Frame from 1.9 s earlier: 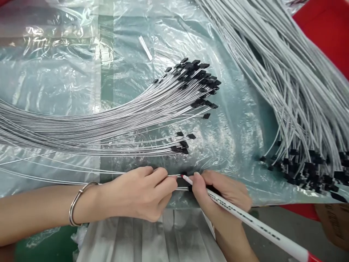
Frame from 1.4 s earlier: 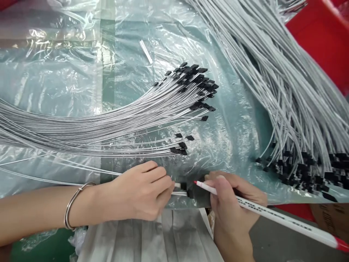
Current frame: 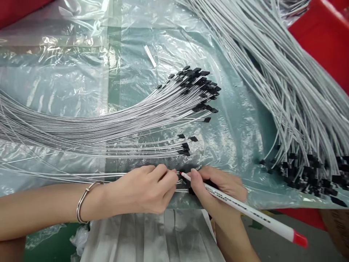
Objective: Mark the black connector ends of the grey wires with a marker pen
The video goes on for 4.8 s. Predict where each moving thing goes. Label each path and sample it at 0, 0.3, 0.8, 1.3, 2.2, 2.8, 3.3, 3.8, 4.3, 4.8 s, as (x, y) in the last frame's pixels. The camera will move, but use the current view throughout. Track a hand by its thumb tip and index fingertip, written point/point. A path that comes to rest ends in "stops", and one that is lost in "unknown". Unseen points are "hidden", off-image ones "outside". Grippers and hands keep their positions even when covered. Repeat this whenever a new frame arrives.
white marker pen with red ends: (240, 207) (241, 207) (266, 205) (277, 209) (241, 200) (243, 202) (265, 206) (250, 196) (243, 196) (247, 196)
grey wire with black connector: hidden hidden hidden (98, 156) (96, 168) (97, 168) hidden hidden hidden hidden
left hand: (167, 182)/(165, 181) (167, 183)/(166, 181) (171, 188)/(168, 186) (165, 159)/(161, 159) (166, 177)/(170, 173) (167, 178)/(165, 177) (163, 161)/(168, 158) (166, 172)/(174, 165) (166, 172)/(165, 168) (166, 172)/(167, 168)
right hand: (191, 173)/(197, 188) (190, 173)/(196, 188) (213, 171)/(206, 183) (232, 171)/(221, 184) (197, 168)/(196, 182) (196, 170)/(199, 187) (216, 168)/(206, 179) (201, 161)/(198, 175) (197, 162)/(198, 179) (200, 162)/(198, 176)

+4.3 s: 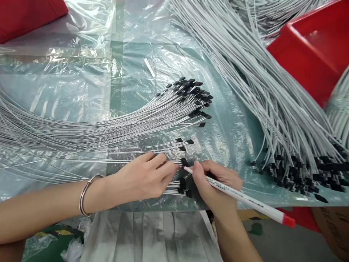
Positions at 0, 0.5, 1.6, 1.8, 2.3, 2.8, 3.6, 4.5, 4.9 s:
white marker pen with red ends: (237, 195) (242, 194) (237, 187) (244, 186) (257, 190) (232, 183) (252, 185) (261, 153) (238, 159)
grey wire with black connector: hidden hidden hidden hidden (107, 152) (107, 152) (103, 169) hidden hidden
left hand: (166, 174)/(165, 171) (166, 175)/(167, 171) (166, 178)/(168, 172) (166, 180)/(168, 174) (160, 161)/(172, 154) (164, 168)/(173, 159) (163, 173)/(173, 172) (163, 155)/(178, 150) (163, 158)/(173, 153)
right hand: (194, 164)/(196, 180) (197, 164)/(196, 178) (194, 158)/(193, 172) (200, 157)/(197, 170) (214, 156)/(204, 167) (194, 155)/(194, 170) (211, 154)/(202, 165) (218, 133)/(213, 149) (200, 142)/(202, 156)

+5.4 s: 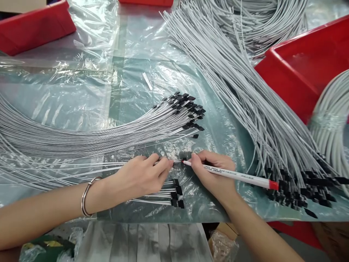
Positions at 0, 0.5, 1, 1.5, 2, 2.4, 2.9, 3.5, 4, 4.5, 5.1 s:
white marker pen with red ends: (229, 174) (246, 173) (225, 172) (220, 176) (234, 167) (247, 165) (300, 177) (263, 173) (258, 175) (226, 181) (225, 184)
grey wire with black connector: (106, 164) (103, 171) (103, 164) (105, 166) (105, 171) hidden hidden hidden hidden hidden hidden
left hand: (157, 168)/(163, 165) (162, 169)/(166, 171) (163, 168)/(163, 168) (163, 169)/(162, 169) (163, 175)/(167, 174) (165, 161)/(165, 156) (161, 137)/(173, 131) (151, 161)/(175, 156) (161, 167)/(173, 164) (161, 178)/(164, 175) (161, 179)/(164, 175)
right hand: (193, 155)/(196, 171) (205, 152)/(200, 166) (188, 156)/(191, 170) (183, 159)/(191, 175) (195, 150)/(195, 164) (212, 145)/(208, 162) (262, 146)/(251, 165) (222, 148)/(215, 164) (215, 151)/(209, 165) (189, 163)/(198, 181) (187, 167)/(197, 183)

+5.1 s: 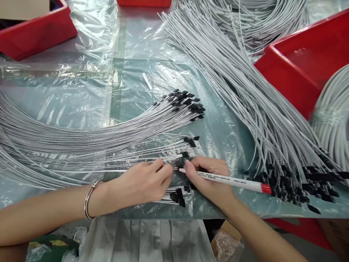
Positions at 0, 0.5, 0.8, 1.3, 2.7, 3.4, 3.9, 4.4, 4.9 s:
white marker pen with red ends: (224, 179) (255, 165) (241, 169) (232, 173) (234, 170) (255, 168) (264, 167) (243, 165) (243, 166)
bunch of grey wires with black connectors: (155, 200) (155, 200) (155, 200) (155, 200) (155, 200) (152, 203) (141, 196) stops
left hand: (161, 176)/(164, 172) (163, 169)/(177, 158) (162, 170)/(176, 162) (162, 171)/(173, 163) (166, 175)/(179, 168) (169, 186)/(176, 185) (160, 161)/(175, 151) (164, 167)/(182, 158) (164, 167)/(182, 158)
right hand: (186, 164)/(196, 179) (215, 147)/(215, 164) (201, 151)/(202, 167) (194, 155)/(201, 171) (198, 152)/(205, 169) (212, 147)/(208, 162) (220, 145)/(217, 162) (207, 148)/(212, 165) (206, 150)/(217, 167)

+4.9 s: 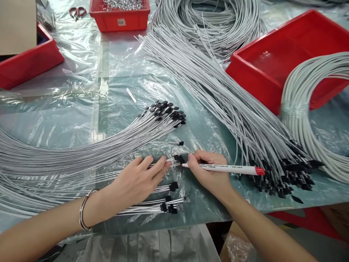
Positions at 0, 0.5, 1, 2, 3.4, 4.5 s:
white marker pen with red ends: (222, 168) (222, 168) (236, 159) (219, 163) (215, 160) (233, 151)
left hand: (154, 177)/(170, 166) (154, 179)/(170, 166) (157, 180)/(167, 168) (157, 180)/(171, 168) (157, 181)/(171, 169) (157, 166)/(171, 153)
right hand: (189, 156)/(201, 171) (189, 154)/(199, 170) (198, 146)/(199, 161) (187, 152)/(195, 166) (182, 150)/(189, 164) (202, 138)/(203, 154)

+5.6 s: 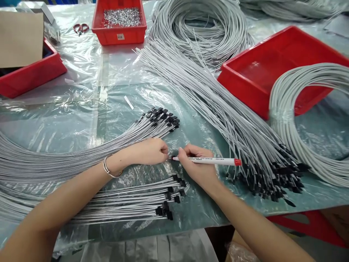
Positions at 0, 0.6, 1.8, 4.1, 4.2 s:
white marker pen with red ends: (206, 160) (205, 160) (244, 161) hidden hidden
bunch of grey wires with black connectors: (117, 204) (117, 204) (88, 223) outside (342, 54)
left hand: (164, 158)/(161, 163) (164, 159)/(159, 161) (150, 211)/(144, 200) (172, 60)/(164, 64) (183, 22)/(184, 21)
right hand: (179, 150)/(187, 164) (178, 150)/(185, 163) (228, 138)/(200, 139) unknown

